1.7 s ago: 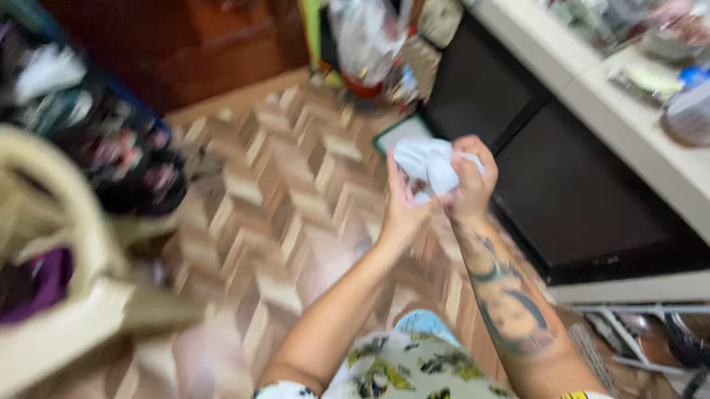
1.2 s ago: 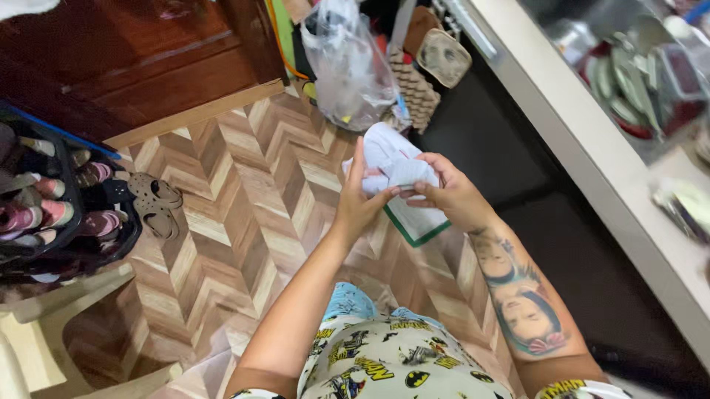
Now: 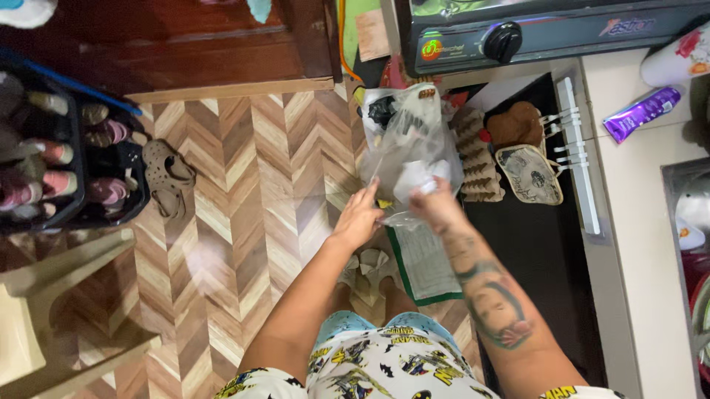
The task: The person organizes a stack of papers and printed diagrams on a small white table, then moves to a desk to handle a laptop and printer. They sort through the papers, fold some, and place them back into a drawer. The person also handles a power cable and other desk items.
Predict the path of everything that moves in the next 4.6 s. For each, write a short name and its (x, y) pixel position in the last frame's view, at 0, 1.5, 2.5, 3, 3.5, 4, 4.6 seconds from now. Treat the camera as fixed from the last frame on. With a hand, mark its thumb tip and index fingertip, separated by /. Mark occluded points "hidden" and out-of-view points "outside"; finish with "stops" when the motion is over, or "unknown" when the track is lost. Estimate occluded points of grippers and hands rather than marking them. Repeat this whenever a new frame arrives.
left hand: (375, 226)/(379, 219) outside unknown
right hand: (414, 195)/(427, 178) outside unknown

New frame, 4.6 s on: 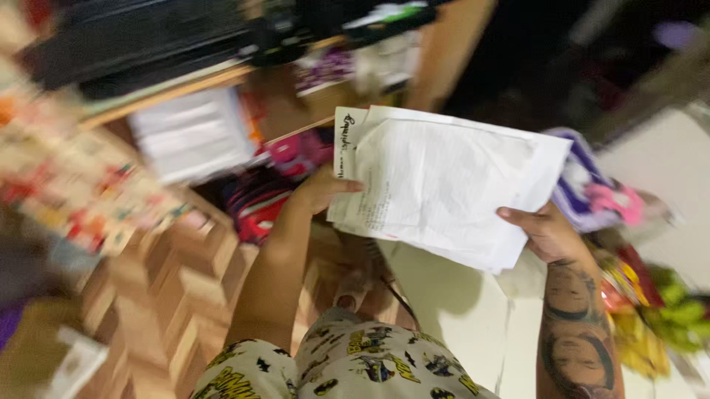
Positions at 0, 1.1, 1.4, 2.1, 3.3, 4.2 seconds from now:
stack of white printed papers: (444, 186) (259, 163) (234, 168) (232, 161) (231, 166) (245, 163)
left hand: (361, 189)/(367, 168) (170, 157)/(167, 156) (220, 176)/(208, 158) (214, 167)/(209, 153) (205, 130)/(195, 118) (203, 114)/(195, 111)
right hand: (502, 214)/(497, 193) (290, 205)/(289, 184) (229, 213)/(239, 193) (204, 132)/(210, 121) (215, 113)/(217, 110) (249, 126)/(254, 119)

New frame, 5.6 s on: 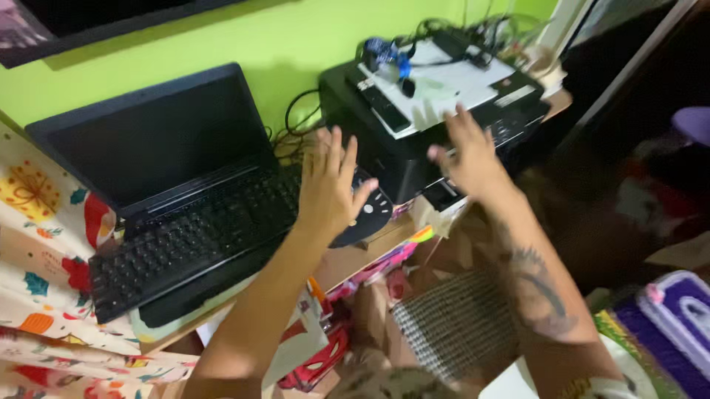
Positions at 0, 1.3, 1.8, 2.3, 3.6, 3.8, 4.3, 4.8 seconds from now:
pale green handheld fan: (427, 86) (374, 33) (336, 24) (348, 39) (384, 47) stops
blue printed lanyard with ID: (383, 55) (383, 55) outside (370, 27) stops
black keyboard: (200, 244) (200, 244) (200, 244) (200, 244) (230, 193) (233, 191) (221, 201) (217, 205)
left hand: (373, 187)/(351, 142) (364, 47)/(363, 46) (333, 42)/(333, 46) (340, 50)/(339, 55) (291, 135)/(270, 129) (310, 159)/(276, 145) (303, 200)/(279, 144) (287, 216)/(274, 157)
right hand: (430, 158)/(447, 118) (378, 35)/(363, 28) (390, 33)/(378, 22) (363, 59)/(353, 56) (326, 99)/(313, 99) (294, 122)/(285, 123) (286, 140)/(281, 137) (292, 130)/(286, 127)

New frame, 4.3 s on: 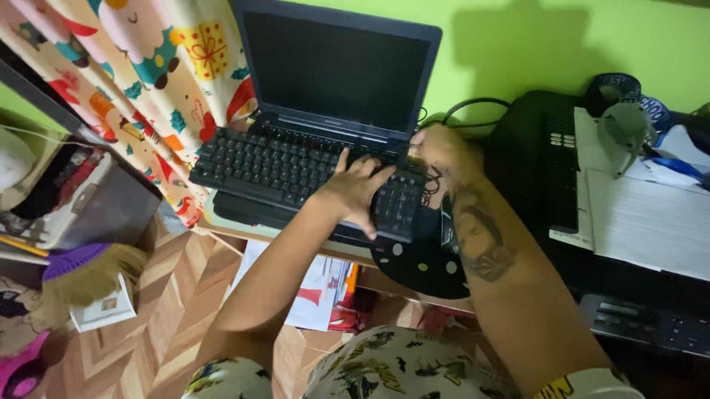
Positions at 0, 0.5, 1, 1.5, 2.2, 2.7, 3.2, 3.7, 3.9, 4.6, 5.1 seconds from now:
black keyboard: (305, 183) (292, 189) (290, 190) (291, 187) (286, 177) (286, 177) (286, 177) (294, 185) (311, 186) (296, 183) (298, 177)
black wired mouse: (449, 222) (449, 222) (449, 222) (449, 222) (449, 222) (452, 206) (445, 203) hidden hidden hidden hidden
black cat-face mouse pad: (422, 260) (422, 260) (422, 260) (422, 260) (422, 260) (431, 257) (418, 239) (420, 267) stops
left hand: (368, 243)/(393, 167) (341, 249)/(377, 177) (356, 250)/(382, 179) (358, 247)/(383, 212) (376, 216)/(387, 208) (413, 291)/(438, 263) (413, 255)/(422, 229) (293, 186)/(286, 182) (236, 176)/(185, 173) (235, 167)/(188, 177) (336, 156)/(294, 118)
right hand: (415, 151)/(414, 143) (423, 153)/(421, 143) (435, 177)/(432, 167) (438, 185)/(439, 176) (433, 193)/(429, 191) (430, 224)/(450, 195) (429, 219)/(439, 189) (411, 211)/(428, 193) (409, 210)/(434, 184) (388, 218)/(414, 192) (424, 222)/(454, 174)

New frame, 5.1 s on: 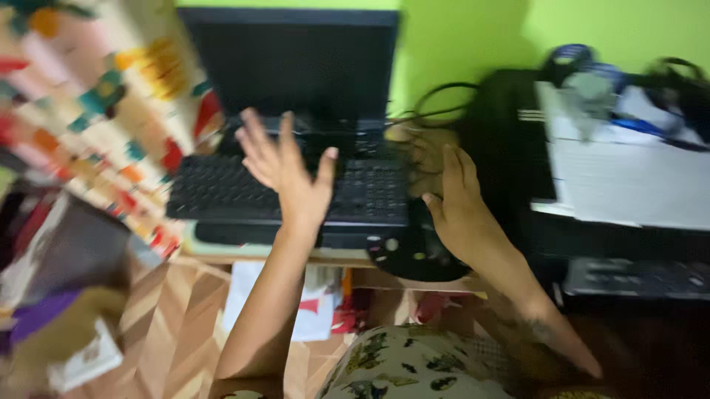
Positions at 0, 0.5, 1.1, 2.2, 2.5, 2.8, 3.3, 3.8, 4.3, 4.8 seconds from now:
black power adapter with cable: (682, 94) (682, 94) (658, 96) (661, 87) (656, 97) (649, 84) (623, 73) outside outside outside
left hand: (331, 151)/(282, 118) (572, 151)/(579, 97) (586, 139)/(604, 112) outside (670, 82)/(664, 74) (661, 87)/(659, 79) (631, 89)/(614, 69) outside outside outside
right hand: (429, 200)/(450, 150) (669, 184)/(693, 130) (652, 170)/(661, 130) outside outside outside outside outside outside outside

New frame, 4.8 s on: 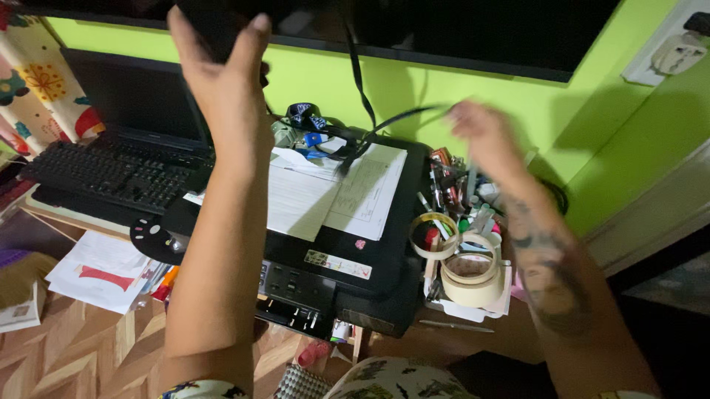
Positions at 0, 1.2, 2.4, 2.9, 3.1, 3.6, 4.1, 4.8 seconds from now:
black power adapter with cable: (216, 28) (328, 137) (268, 160) (291, 159) (290, 157) (283, 160) (279, 164) (274, 164)
left hand: (260, 26)/(215, 0) (314, 142)/(307, 123) (459, 124)/(473, 108) (481, 163)/(489, 126) (509, 176)/(511, 120) (457, 125)/(472, 122) (455, 143)/(473, 132) (460, 166)/(467, 166)
right hand: (453, 121)/(448, 117) (699, 120)/(690, 147) (501, 173)/(504, 177) (600, 89)/(597, 107) (647, 80)/(636, 89) (658, 126)/(658, 132) (643, 118)/(633, 111) (534, 177)/(539, 154)

